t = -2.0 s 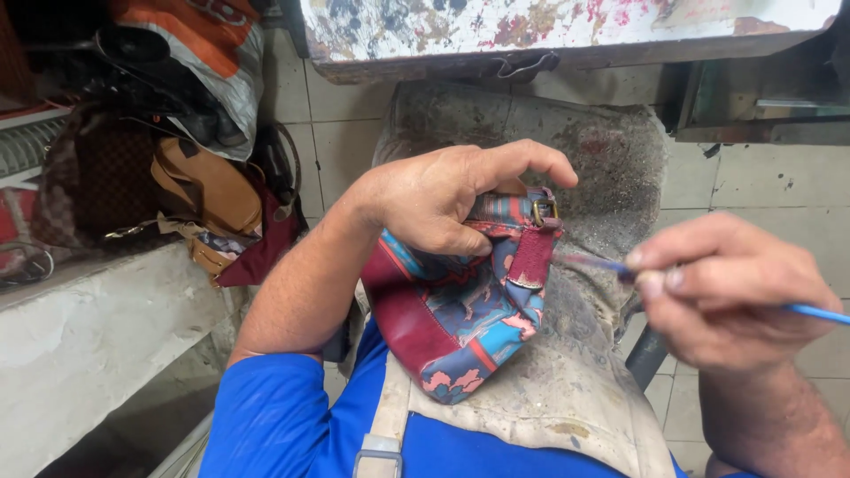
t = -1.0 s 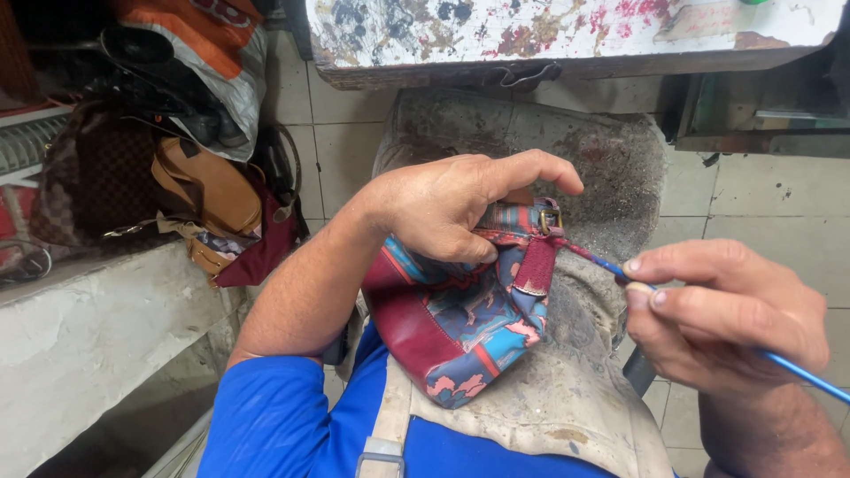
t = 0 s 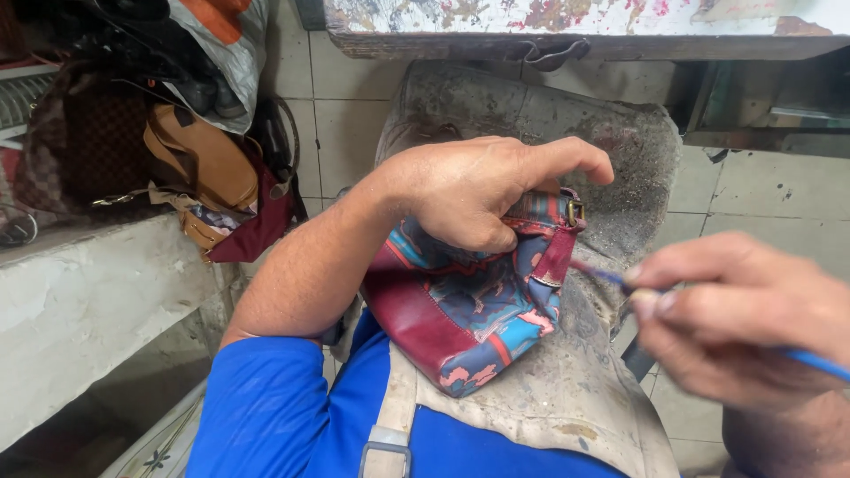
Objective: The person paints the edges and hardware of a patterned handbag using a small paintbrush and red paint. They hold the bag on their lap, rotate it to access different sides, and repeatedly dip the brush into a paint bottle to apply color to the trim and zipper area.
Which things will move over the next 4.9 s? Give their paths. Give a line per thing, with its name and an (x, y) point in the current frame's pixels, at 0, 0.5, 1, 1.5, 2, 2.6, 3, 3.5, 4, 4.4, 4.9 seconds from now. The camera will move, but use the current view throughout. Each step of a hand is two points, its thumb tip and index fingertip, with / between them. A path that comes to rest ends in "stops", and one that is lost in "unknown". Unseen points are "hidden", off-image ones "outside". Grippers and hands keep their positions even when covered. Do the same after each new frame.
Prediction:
patterned blue and maroon handbag: (467, 295) (465, 291) (427, 268) (437, 287) (458, 292) (455, 301) stops
small blue paintbrush: (724, 323) (738, 313) outside outside (820, 232) (687, 289) (678, 293) (695, 301) (679, 292) (679, 302) (691, 329)
left hand: (504, 236)/(598, 181) (502, 235)/(595, 180) (447, 186)/(505, 124) (491, 224)/(548, 168) (505, 225)/(555, 175) (526, 241)/(568, 188) (532, 250)/(572, 193) (532, 249)/(574, 196) (530, 250)/(574, 195) (531, 249)/(575, 198) (509, 238)/(569, 193)
right hand: (630, 310)/(662, 313) (669, 289)/(702, 305) outside outside (801, 220)/(786, 243) (659, 289)/(695, 292) (648, 296)/(684, 301) (669, 306)/(711, 321) (657, 296)/(697, 308) (636, 300)/(691, 332) (661, 332)/(703, 352)

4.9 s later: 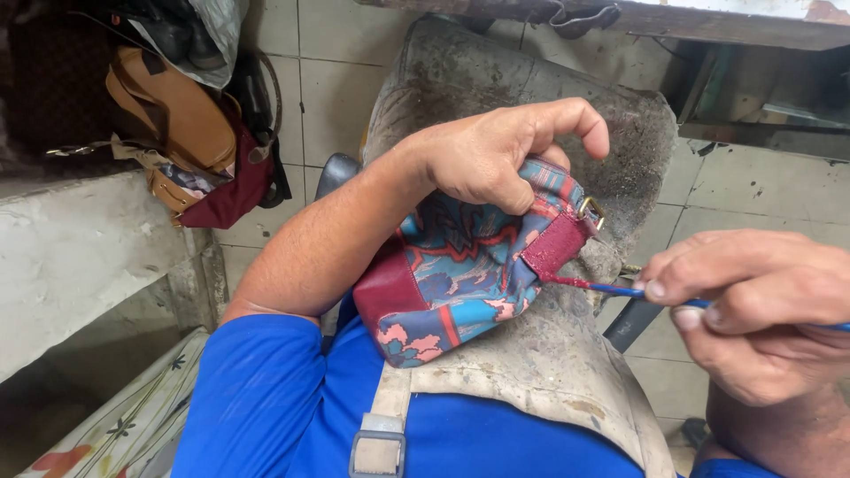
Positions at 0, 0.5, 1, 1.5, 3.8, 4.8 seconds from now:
patterned blue and maroon handbag: (465, 270) (463, 267) (461, 276) (459, 276) (437, 126) (519, 133)
small blue paintbrush: (711, 307) (726, 283) (726, 293) (695, 289) (743, 260) (763, 339)
left hand: (524, 208)/(591, 164) (515, 205)/(585, 159) (535, 216)/(591, 165) (541, 225)/(595, 165) (343, 226)/(430, 178) (556, 270)/(581, 191)
right hand: (679, 309)/(719, 330) (688, 292)/(724, 324) (680, 284)/(715, 303) (658, 283)/(702, 290) (733, 259)/(718, 257) (703, 322)/(749, 338)

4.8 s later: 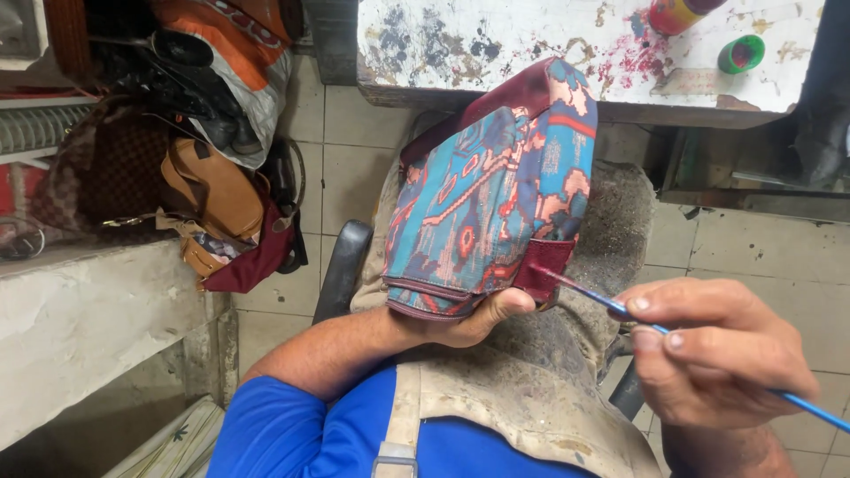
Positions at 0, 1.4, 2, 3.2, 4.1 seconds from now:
patterned blue and maroon handbag: (491, 193) (493, 190) (494, 188) (492, 183) (431, 241)
small blue paintbrush: (691, 345) (694, 329) (688, 343) (707, 328) (681, 294)
left hand: (529, 301)/(546, 237) (540, 301)/(548, 224) (554, 315)/(556, 281) (538, 317)/(551, 261) (383, 271)/(435, 243)
right hand: (644, 335)/(679, 345) (653, 308)/(689, 341) (643, 339)/(680, 357) (664, 324)/(704, 341) (689, 287)/(653, 287)

